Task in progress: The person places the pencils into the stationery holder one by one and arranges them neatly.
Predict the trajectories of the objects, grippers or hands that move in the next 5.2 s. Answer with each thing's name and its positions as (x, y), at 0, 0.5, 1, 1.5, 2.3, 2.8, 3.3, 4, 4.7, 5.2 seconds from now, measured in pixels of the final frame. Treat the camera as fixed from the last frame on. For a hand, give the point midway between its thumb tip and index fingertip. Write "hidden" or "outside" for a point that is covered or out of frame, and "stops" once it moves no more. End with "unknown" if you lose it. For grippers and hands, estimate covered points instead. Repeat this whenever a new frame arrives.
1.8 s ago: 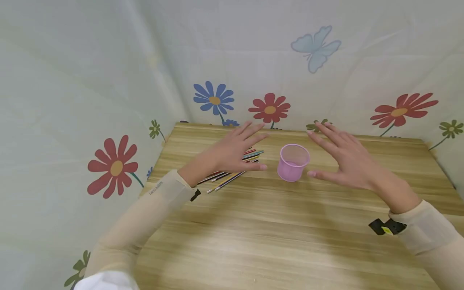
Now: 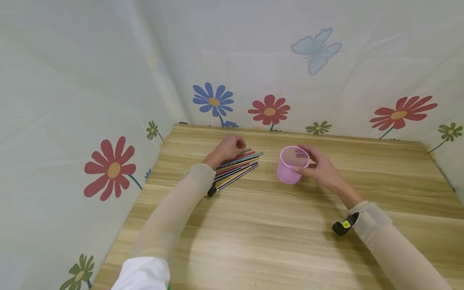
black pencil: hidden (231, 155) (230, 154) (229, 154) (231, 143) (257, 133) (278, 126) (289, 137) (293, 150) (294, 153)
left hand: (240, 148) (241, 150) (241, 150) (241, 151) (242, 131) (259, 117) (275, 111) (281, 119) (288, 131) (289, 135)

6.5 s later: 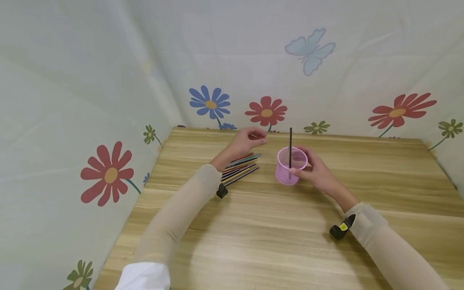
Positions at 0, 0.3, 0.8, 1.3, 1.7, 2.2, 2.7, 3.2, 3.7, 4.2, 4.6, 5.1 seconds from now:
red striped pencil: (232, 161) (232, 161) (232, 161) (232, 160) (232, 159) (232, 159) (230, 155) (238, 145) (256, 142) (270, 137) (285, 132) (285, 139)
left hand: (261, 139) (248, 145) (242, 151) (242, 153) (242, 154) (242, 155) (241, 148) (247, 133) (263, 131) (271, 122) (280, 114) (277, 120)

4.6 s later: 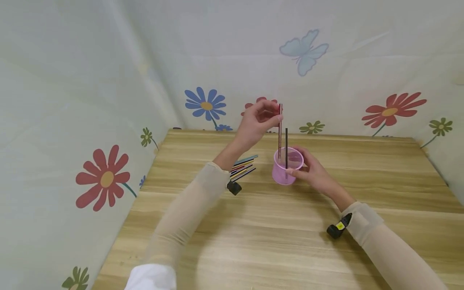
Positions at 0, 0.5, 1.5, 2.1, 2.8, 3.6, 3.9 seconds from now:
red striped pencil: (280, 133) (280, 139) (284, 153) stops
left hand: (275, 115) (272, 120) (279, 136) (279, 138) (253, 137) (241, 151) (243, 153)

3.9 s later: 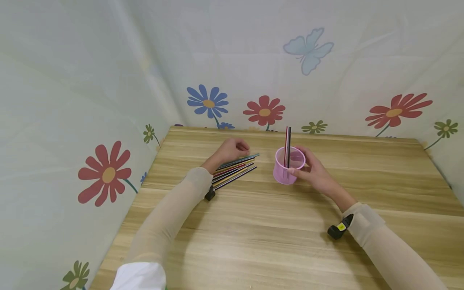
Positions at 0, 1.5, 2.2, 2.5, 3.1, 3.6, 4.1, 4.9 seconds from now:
teal pencil: (236, 161) (239, 161) (247, 144) (260, 143) (281, 137) (284, 132) (283, 141) (284, 152)
left hand: (245, 151) (249, 153) (254, 132) (265, 127) (279, 120) (278, 115) (277, 124) (279, 137)

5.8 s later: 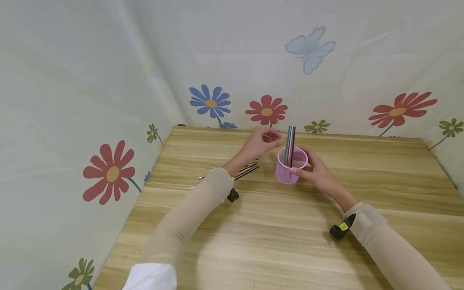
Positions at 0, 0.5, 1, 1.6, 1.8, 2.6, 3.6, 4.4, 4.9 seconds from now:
black pencil with lettering: (235, 167) (235, 167) (235, 167) (235, 165) (235, 165) (236, 164) (244, 151) (267, 139) (272, 136)
left hand: (275, 140) (251, 148) (245, 156) (244, 158) (244, 159) (244, 158) (252, 142) (268, 126) (269, 120)

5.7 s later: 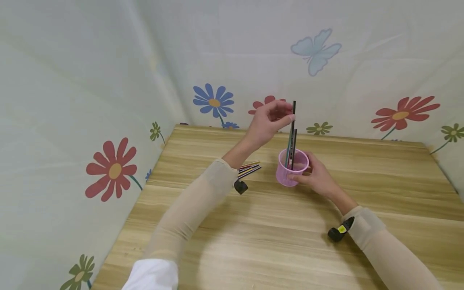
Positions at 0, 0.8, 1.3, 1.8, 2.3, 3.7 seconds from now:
black pencil with lettering: (293, 131) (296, 148) (295, 151) stops
left hand: (287, 115) (291, 132) (292, 138) (289, 139) (271, 137) (251, 158)

